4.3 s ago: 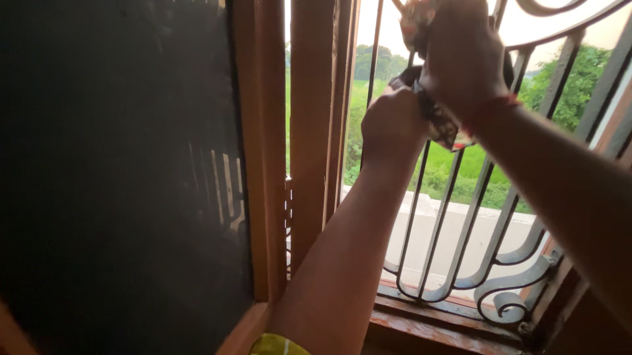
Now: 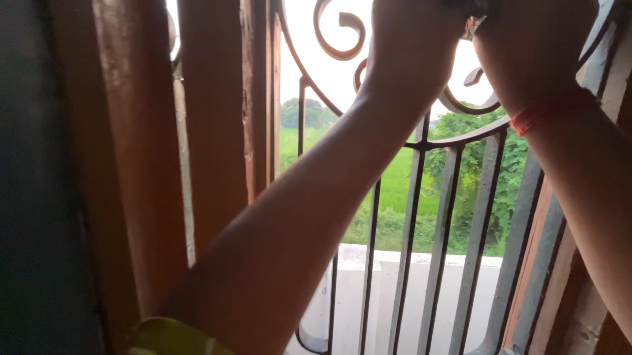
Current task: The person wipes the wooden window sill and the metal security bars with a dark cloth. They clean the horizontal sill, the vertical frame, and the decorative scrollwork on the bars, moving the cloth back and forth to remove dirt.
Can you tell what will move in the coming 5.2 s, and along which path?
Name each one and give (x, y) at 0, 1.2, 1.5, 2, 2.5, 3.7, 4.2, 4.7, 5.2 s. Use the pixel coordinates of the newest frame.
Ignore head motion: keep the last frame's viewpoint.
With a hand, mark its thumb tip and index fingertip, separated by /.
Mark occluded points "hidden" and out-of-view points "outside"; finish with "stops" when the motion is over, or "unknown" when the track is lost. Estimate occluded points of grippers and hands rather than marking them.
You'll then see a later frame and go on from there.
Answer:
dark patterned cloth: (472, 15) (378, 121) (363, 178) (388, 116) (383, 153) (383, 252) (377, 286) (371, 316) (334, 218)
left hand: (467, 1)/outside (338, 193)/(338, 190) (334, 230)/(329, 229) (384, 138)/(362, 159) (396, 175)/(367, 180) (370, 267)/(363, 254) (362, 303)/(352, 296) (358, 344)/(348, 336) (302, 200)/(285, 190)
right hand: (492, 11)/(498, 26) (383, 154)/(372, 142) (360, 212)/(351, 202) (434, 82)/(416, 92) (394, 141)/(403, 148) (407, 235)/(405, 239) (399, 284)/(397, 289) (392, 304)/(398, 293) (370, 186)/(376, 183)

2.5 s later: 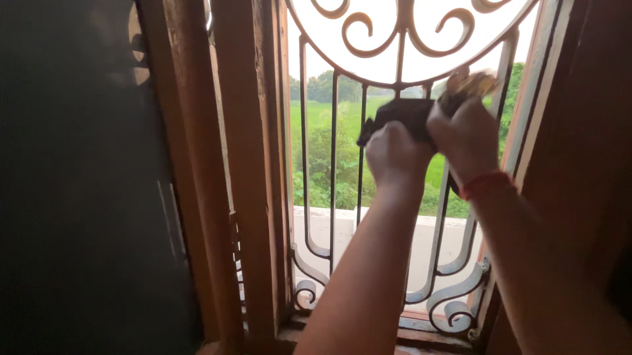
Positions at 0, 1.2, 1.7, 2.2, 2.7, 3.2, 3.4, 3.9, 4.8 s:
dark patterned cloth: (425, 113) (420, 206) (413, 238) (407, 262) (380, 168) (352, 140) (353, 160) (351, 195) (348, 179)
left hand: (436, 133)/(409, 139) (408, 218)/(402, 207) (399, 250)/(390, 245) (395, 285)/(386, 279) (354, 151)/(339, 144) (344, 131)/(327, 129) (337, 151)/(326, 153) (332, 180)/(324, 175) (328, 154)/(323, 155)
right hand: (436, 102)/(444, 109) (444, 191)/(442, 196) (434, 237)/(432, 243) (427, 253)/(432, 244) (412, 140)/(418, 140) (363, 111)/(381, 85) (361, 142)/(377, 141) (366, 172)/(372, 167) (357, 165)/(370, 141)

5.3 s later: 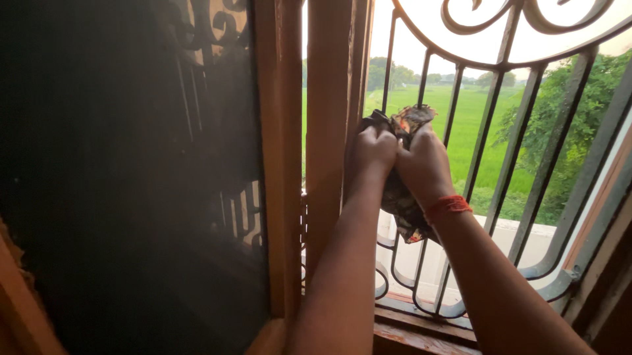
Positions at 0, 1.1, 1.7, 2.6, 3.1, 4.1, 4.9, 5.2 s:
dark patterned cloth: (400, 163) (400, 220) (400, 231) (504, 186) (465, 233) (397, 304) (455, 322) (415, 316)
left hand: (386, 131)/(384, 134) (389, 212)/(388, 213) (397, 230)/(391, 232) (481, 144)/(463, 147) (438, 208)/(438, 209) (383, 323)/(381, 321) (439, 352)/(437, 344) (399, 336)/(399, 331)
right hand: (399, 142)/(415, 138) (387, 226)/(406, 227) (393, 256)/(399, 258) (543, 136)/(568, 134) (486, 221)/(498, 219) (400, 332)/(403, 305) (462, 351)/(465, 321) (425, 351)/(430, 317)

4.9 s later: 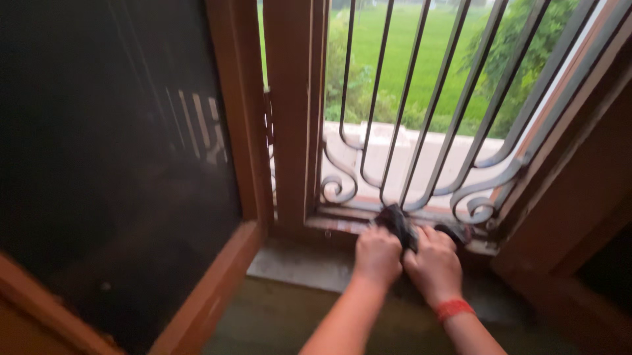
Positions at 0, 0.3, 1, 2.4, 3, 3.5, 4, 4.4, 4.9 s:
dark patterned cloth: (407, 229) (372, 226) (446, 204) (389, 210) (400, 237) (360, 250) (438, 272) (370, 270) (345, 267)
left hand: (392, 254)/(391, 248) (358, 244)/(358, 241) (443, 236)/(441, 231) (385, 229)/(376, 226) (393, 264)/(388, 255) (360, 272)/(354, 271) (432, 301)/(423, 295) (350, 293)/(350, 287) (324, 292)/(323, 288)
right hand: (411, 250)/(415, 227) (379, 252)/(385, 225) (466, 229)/(469, 206) (393, 228)/(403, 207) (403, 260)/(412, 246) (369, 274)/(366, 252) (444, 292)/(455, 273) (377, 290)/(381, 260) (353, 286)/(355, 261)

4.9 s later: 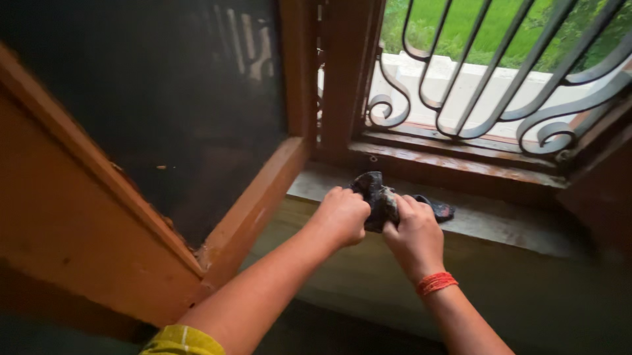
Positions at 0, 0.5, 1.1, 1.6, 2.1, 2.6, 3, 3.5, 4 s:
dark patterned cloth: (381, 202) (358, 194) (392, 196) (497, 209) (537, 234) (507, 233) (486, 232) (483, 231) (373, 205)
wooden window shutter with dark pane: (158, 118) (158, 118) (158, 118) (438, 149) outside outside (617, 141) (607, 171) (579, 171)
left hand: (356, 224)/(355, 220) (340, 216)/(341, 211) (373, 222)/(371, 204) (472, 231)/(476, 211) (532, 223)/(527, 215) (502, 205)/(457, 179) (484, 185)/(444, 158) (480, 209)/(450, 181) (496, 191)/(489, 168)
right hand: (388, 221)/(392, 197) (357, 218)/(375, 190) (385, 217)/(397, 186) (484, 221)/(476, 212) (525, 238)/(527, 233) (501, 240)/(512, 225) (476, 235)/(483, 228) (454, 226)/(465, 225) (398, 213)/(403, 212)

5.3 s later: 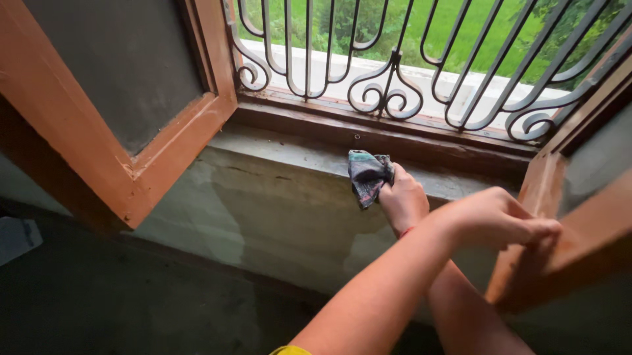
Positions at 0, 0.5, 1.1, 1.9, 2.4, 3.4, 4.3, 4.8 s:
dark patterned cloth: (370, 177) (437, 156) (479, 161) (446, 134) (415, 142) (442, 173) (397, 171) (382, 107)
wooden window shutter with dark pane: (583, 187) (596, 162) stops
left hand: (555, 231)/(539, 238) (440, 161)/(421, 148) (483, 179)/(456, 153) (416, 122)/(410, 109) (394, 159)/(390, 134) (434, 187)/(425, 173) (377, 188)/(374, 178) (355, 122)/(357, 103)
right hand: (384, 181)/(386, 169) (444, 160)/(449, 152) (493, 167)/(504, 147) (464, 141)/(471, 130) (412, 158)/(419, 135) (445, 182)/(452, 173) (395, 189)/(404, 171) (400, 125)/(400, 102)

